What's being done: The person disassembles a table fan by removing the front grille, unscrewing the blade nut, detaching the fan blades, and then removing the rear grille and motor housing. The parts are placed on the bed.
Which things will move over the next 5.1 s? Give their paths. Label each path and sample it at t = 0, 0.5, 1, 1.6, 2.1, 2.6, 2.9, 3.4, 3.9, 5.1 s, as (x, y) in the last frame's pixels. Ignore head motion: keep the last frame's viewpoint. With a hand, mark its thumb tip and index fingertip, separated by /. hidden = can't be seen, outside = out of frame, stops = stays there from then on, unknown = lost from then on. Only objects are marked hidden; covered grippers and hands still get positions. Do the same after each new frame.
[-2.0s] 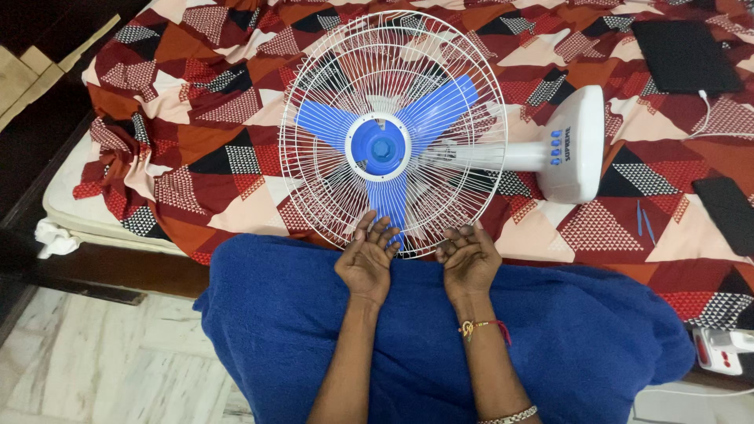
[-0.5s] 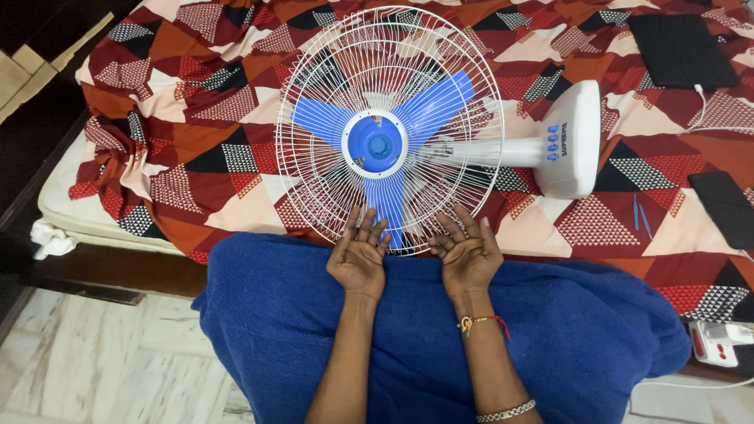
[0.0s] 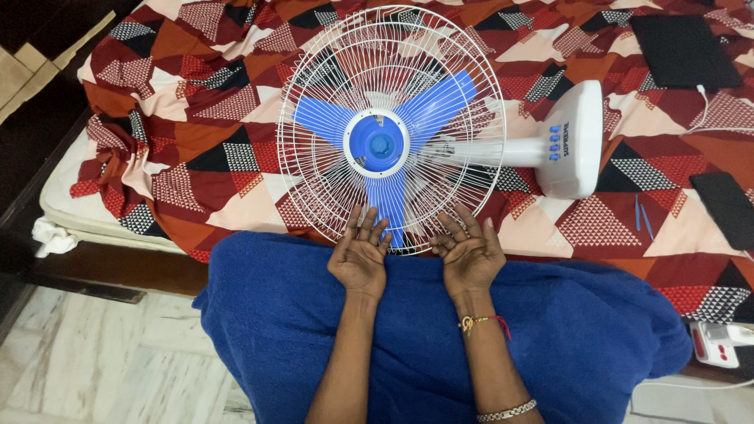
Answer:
left hand: (347, 230)/(360, 206) (347, 228)/(360, 205) (347, 228)/(360, 204) (346, 228)/(359, 204) (347, 228)/(360, 203) (346, 217)/(358, 192) (349, 201)/(344, 182) (319, 195)/(302, 189) (317, 192)/(270, 184) (301, 198)/(286, 186)
right hand: (491, 221)/(456, 208) (502, 224)/(466, 203) (501, 223)/(465, 202) (502, 223)/(466, 201) (507, 224)/(472, 202) (506, 215)/(480, 199) (478, 187)/(476, 180) (457, 180)/(463, 176) (445, 207)/(508, 184) (454, 211)/(481, 196)

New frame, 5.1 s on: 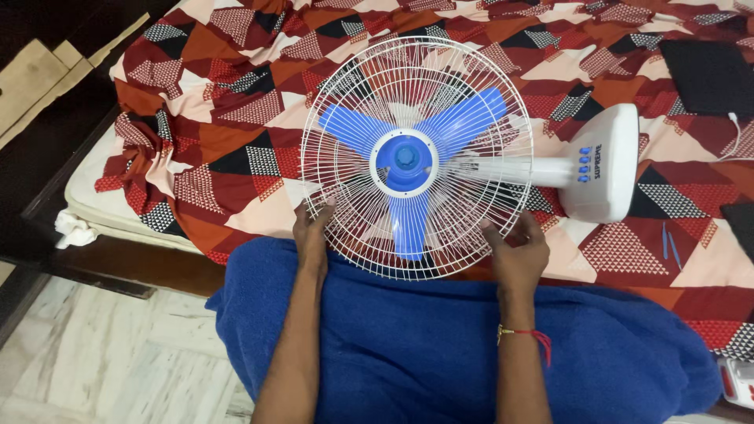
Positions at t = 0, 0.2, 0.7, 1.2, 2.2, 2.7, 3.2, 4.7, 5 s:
white wire front grille: (411, 159) (410, 158) (413, 132) (373, 124) (289, 239) (292, 228) (254, 184) (221, 146) (218, 141)
left hand: (331, 204)/(315, 191) (327, 202)/(305, 190) (318, 208)/(291, 184) (285, 225)/(235, 190) (101, 223)/(196, 191) (110, 202)/(166, 198) (106, 249)/(132, 222) (228, 206)/(236, 206) (231, 205)/(223, 206)
right hand: (484, 224)/(511, 210) (487, 222)/(519, 209) (509, 221)/(558, 190) (482, 218)/(534, 180) (517, 182)/(448, 166) (459, 169)/(429, 156) (401, 163)/(406, 146) (416, 165)/(416, 158) (424, 166)/(425, 163)

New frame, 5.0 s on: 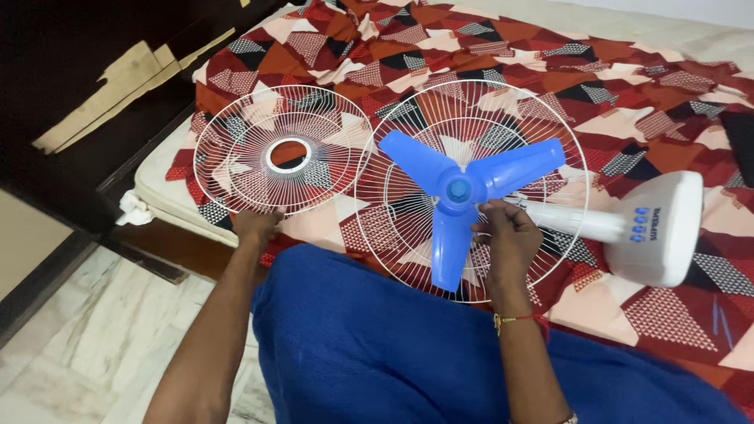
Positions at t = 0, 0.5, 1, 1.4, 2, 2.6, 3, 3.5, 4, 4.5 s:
white table fan body with rear grille: (549, 216) (549, 216) (549, 216) (555, 203) (558, 212) (544, 239) (536, 248) (544, 252) stops
blue three-blade fan rotor: (459, 192) (459, 192) (459, 192) (459, 192) (459, 192) (459, 192) (459, 192) (459, 192) (459, 192) (449, 244)
blue blade nut: (459, 188) (459, 188) (459, 188) (459, 188) (459, 188) (459, 188) (459, 188) (459, 188) (459, 188) (454, 242)
left hand: (284, 213)/(275, 212) (364, 183)/(327, 172) (365, 202)/(365, 206) (371, 203)/(381, 203) (378, 229)/(389, 218) (353, 291)/(358, 268) (342, 308)/(340, 287) (344, 255)/(316, 227) (411, 216)/(364, 205) (437, 248)/(422, 243)
right hand: (489, 207)/(488, 204) (556, 229)/(567, 220) (580, 248)/(606, 227) (585, 232)/(597, 200) (598, 233)/(593, 202) (599, 254)/(587, 225) (584, 269)/(576, 239) (579, 224)/(588, 199) (474, 233)/(497, 210) (448, 256)/(465, 233)

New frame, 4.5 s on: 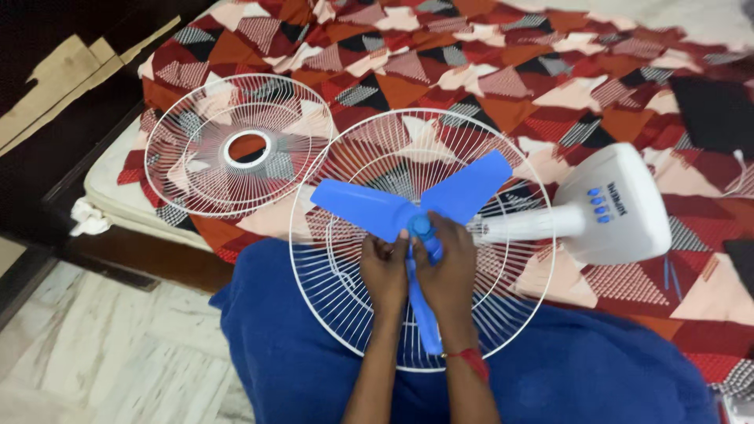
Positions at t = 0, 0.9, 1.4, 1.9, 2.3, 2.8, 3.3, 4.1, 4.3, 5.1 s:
left hand: (407, 232)/(392, 227) (406, 236)/(405, 232) (407, 238)/(407, 231) (402, 242)/(405, 237) (399, 240)/(349, 223) (408, 244)/(393, 216) (417, 244)/(392, 221) (417, 243)/(381, 223) (421, 246)/(392, 224) (416, 243)/(391, 221)
right hand: (416, 239)/(431, 214) (414, 234)/(431, 221) (411, 236)/(432, 222) (411, 233)/(429, 219) (417, 239)/(431, 213) (420, 238)/(424, 216) (422, 236)/(423, 207) (415, 231)/(442, 219) (432, 234)/(431, 214) (411, 231)/(439, 218)

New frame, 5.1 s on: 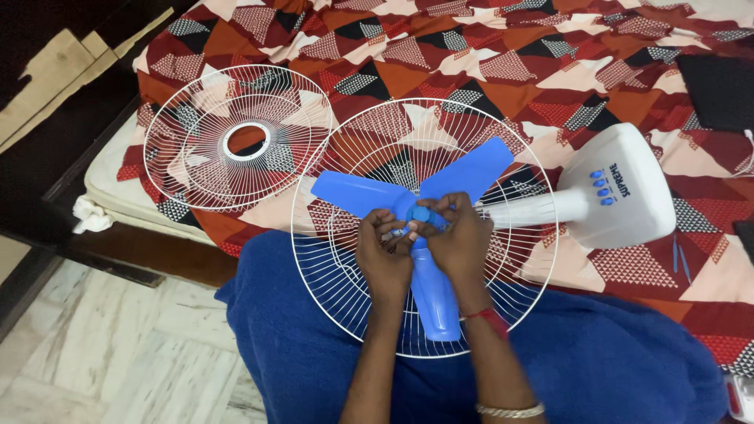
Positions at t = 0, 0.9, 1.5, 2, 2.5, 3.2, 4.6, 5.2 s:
left hand: (416, 233)/(390, 211) (414, 237)/(392, 212) (416, 233)/(403, 209) (429, 242)/(392, 212) (430, 242)/(393, 213) (430, 242)/(391, 211) (429, 244)/(389, 209) (428, 242)/(410, 212)
right hand: (410, 220)/(438, 206) (408, 223)/(422, 208) (426, 243)/(437, 213) (430, 247)/(464, 200) (430, 248)/(448, 204) (432, 248)/(454, 203) (431, 247)/(460, 196) (432, 247)/(452, 205)

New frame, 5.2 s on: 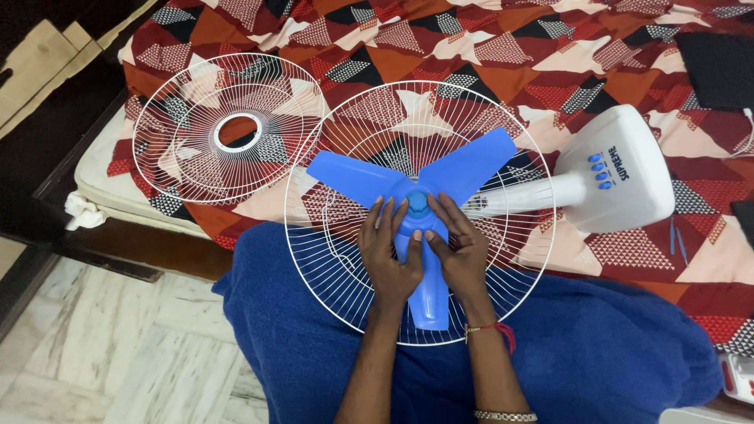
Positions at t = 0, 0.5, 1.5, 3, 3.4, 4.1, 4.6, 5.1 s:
right hand: (423, 235)/(442, 192) (423, 236)/(428, 195) (424, 237)/(428, 198) (423, 233)/(427, 193) (423, 232)/(439, 191) (422, 232)/(425, 201) stops

